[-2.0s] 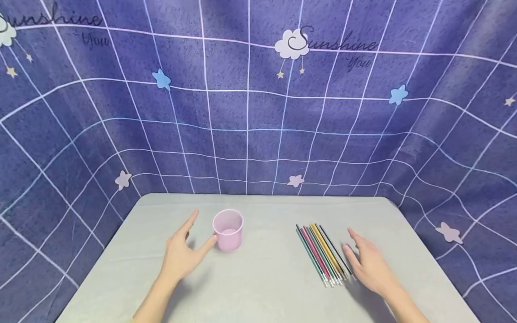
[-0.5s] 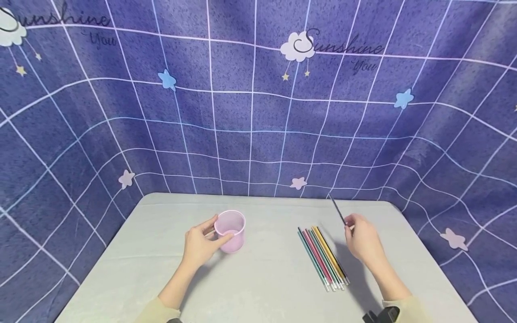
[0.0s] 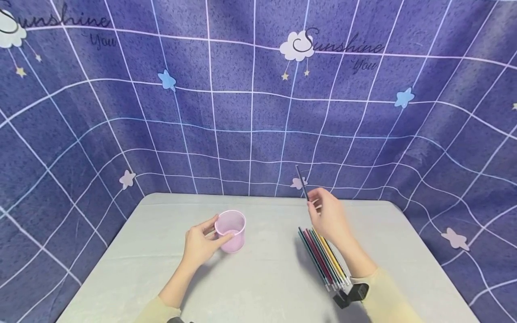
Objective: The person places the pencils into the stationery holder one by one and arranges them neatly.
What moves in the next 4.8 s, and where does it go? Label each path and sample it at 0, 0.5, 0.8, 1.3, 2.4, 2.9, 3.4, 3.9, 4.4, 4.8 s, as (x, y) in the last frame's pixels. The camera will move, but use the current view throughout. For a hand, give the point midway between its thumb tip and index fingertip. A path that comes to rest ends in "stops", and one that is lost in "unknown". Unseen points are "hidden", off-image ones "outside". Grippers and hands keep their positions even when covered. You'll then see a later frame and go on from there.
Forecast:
black pencil: (305, 192) (271, 188) (253, 188) (228, 200) (221, 211) stops
right hand: (304, 200) (267, 195) (248, 195) (226, 207) (220, 218) (220, 219) (229, 205) (257, 191) (298, 189) (317, 197)

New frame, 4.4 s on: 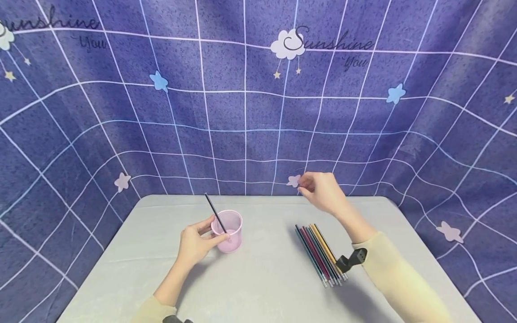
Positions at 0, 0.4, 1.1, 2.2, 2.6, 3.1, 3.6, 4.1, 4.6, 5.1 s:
black pencil: (330, 250) (330, 250) (330, 250) (330, 250) (329, 250) (332, 251) (331, 229) (312, 210) (273, 191) (255, 188)
right hand: (293, 187) (312, 194) (327, 214) (322, 245) (323, 247) (325, 247) (325, 227) (305, 208) (268, 195) (250, 193)

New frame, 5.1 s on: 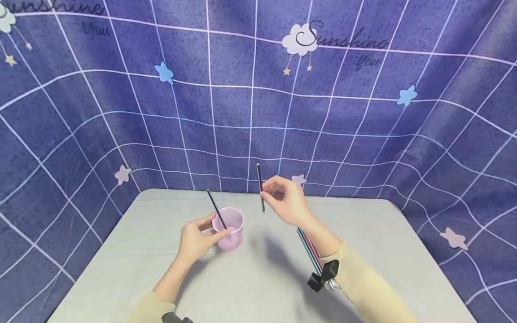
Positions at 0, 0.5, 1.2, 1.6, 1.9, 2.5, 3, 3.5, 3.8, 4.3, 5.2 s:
black pencil: (261, 188) (247, 189) (232, 199) (225, 204) (224, 207) (222, 211) stops
right hand: (255, 192) (242, 193) (227, 202) (222, 205) (219, 208) (218, 212) (218, 214) (231, 200) (257, 189) (299, 195) (317, 235)

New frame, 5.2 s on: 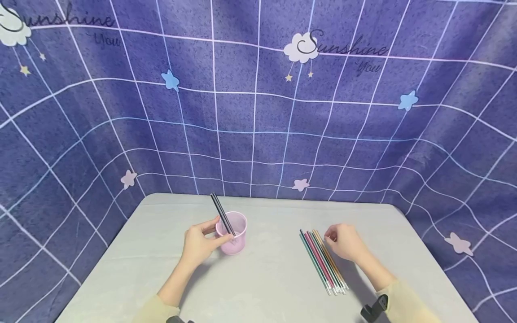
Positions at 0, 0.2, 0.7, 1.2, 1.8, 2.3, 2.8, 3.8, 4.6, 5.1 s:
yellow pencil: (332, 258) (332, 258) (333, 258) (340, 253) (316, 213) (277, 196) (251, 195) (235, 211) (227, 212) (227, 213)
right hand: (320, 238) (320, 243) (322, 247) (327, 239) (306, 202) (272, 192) (248, 191) (230, 207) (221, 208) (231, 201)

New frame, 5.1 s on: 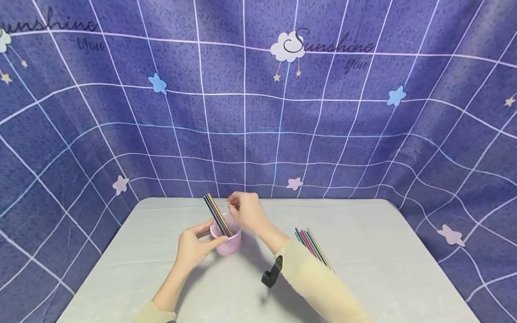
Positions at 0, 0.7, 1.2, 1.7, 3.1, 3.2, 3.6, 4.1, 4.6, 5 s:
yellow pencil: (324, 256) (324, 256) (324, 256) (324, 256) (322, 256) (323, 255) (323, 246) (319, 212) (297, 203) (268, 191)
right hand: (224, 203) (271, 195) (292, 203) (310, 214) (312, 246) (312, 246) (313, 237) (309, 202) (289, 196) (263, 190)

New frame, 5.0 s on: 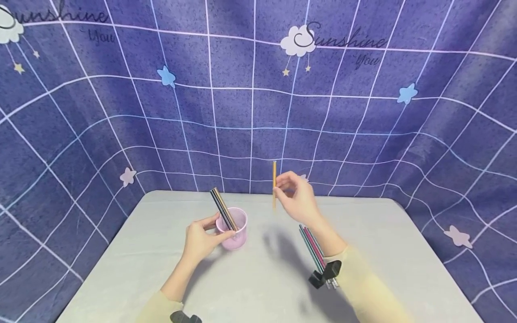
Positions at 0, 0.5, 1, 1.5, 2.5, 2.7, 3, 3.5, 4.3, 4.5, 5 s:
yellow pencil: (275, 187) (245, 189) (233, 208) (230, 210) stops
right hand: (269, 186) (240, 189) (228, 204) (226, 207) (231, 199) (240, 193) (254, 187) (291, 193) (313, 223) (314, 232) (312, 241)

